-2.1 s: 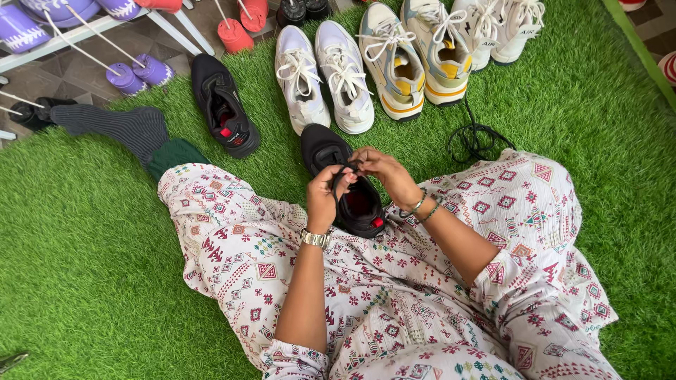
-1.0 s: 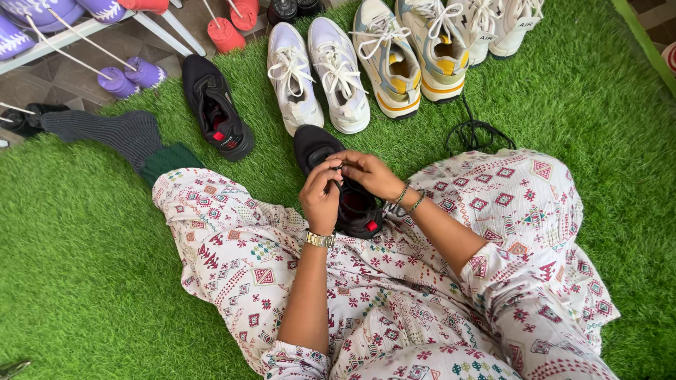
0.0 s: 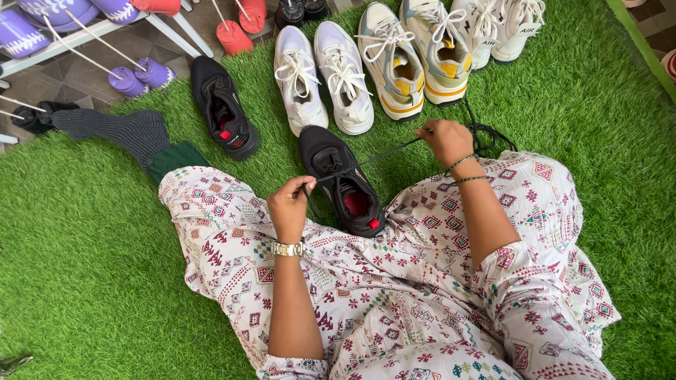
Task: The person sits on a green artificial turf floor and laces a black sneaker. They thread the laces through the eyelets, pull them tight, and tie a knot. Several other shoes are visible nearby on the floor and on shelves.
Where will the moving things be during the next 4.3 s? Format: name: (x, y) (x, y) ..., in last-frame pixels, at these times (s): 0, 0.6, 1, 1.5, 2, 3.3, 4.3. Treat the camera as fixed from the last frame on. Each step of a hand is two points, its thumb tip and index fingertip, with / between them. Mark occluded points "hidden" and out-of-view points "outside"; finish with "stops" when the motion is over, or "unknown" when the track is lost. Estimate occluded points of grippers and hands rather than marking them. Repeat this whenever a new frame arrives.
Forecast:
left hand: (312, 182)/(310, 177) (294, 193)/(301, 176) (346, 179)/(335, 171) (334, 171)/(331, 173) (336, 171)/(340, 179) (340, 180)/(340, 176) (336, 177)/(330, 179)
right hand: (415, 132)/(424, 133) (422, 147)/(426, 148) (377, 181)/(372, 166) (370, 170)/(372, 169) (371, 158)/(382, 163) (419, 110)/(412, 120) (393, 122)/(389, 128)

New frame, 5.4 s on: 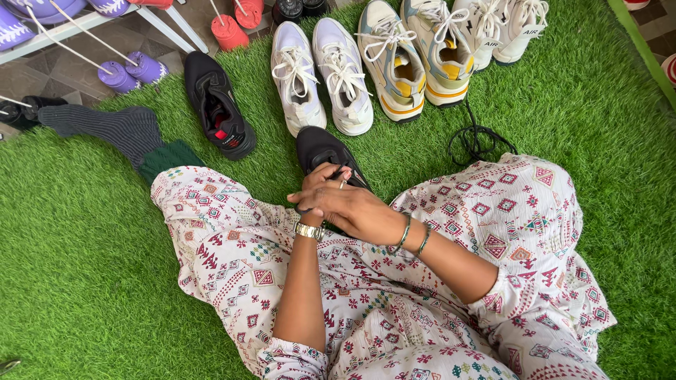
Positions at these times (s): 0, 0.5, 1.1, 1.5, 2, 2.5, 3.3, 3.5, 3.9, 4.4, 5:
left hand: (347, 175)/(345, 171) (344, 175)/(346, 169) (338, 171)/(338, 166) (337, 170)/(340, 166) (326, 164)/(326, 160) (316, 178)/(322, 202) (341, 171)/(341, 163) (347, 177)/(342, 164) (342, 171)/(340, 162) (333, 171)/(331, 164) (247, 186)/(244, 181)
right hand: (318, 215)/(305, 206) (342, 174)/(335, 158) (389, 123)/(381, 130) (385, 139)/(395, 104) (342, 176)/(337, 162) (351, 164)/(348, 168) (347, 165)/(349, 165) stops

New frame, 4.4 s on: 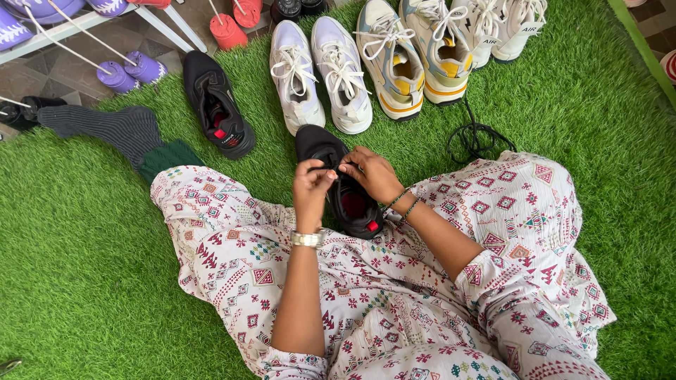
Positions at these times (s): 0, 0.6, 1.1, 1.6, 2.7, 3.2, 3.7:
left hand: (332, 172)/(330, 165) (245, 188)/(243, 183) (333, 178)/(327, 171) (329, 182)/(326, 181) (337, 179)/(336, 175) (341, 179)/(337, 172) (339, 175)/(336, 167)
right hand: (342, 170)/(345, 165) (344, 167)/(349, 163) (349, 165)/(347, 161) (353, 162)/(356, 158) (343, 180)/(345, 173) (353, 182)/(346, 175) (345, 176)/(343, 165)

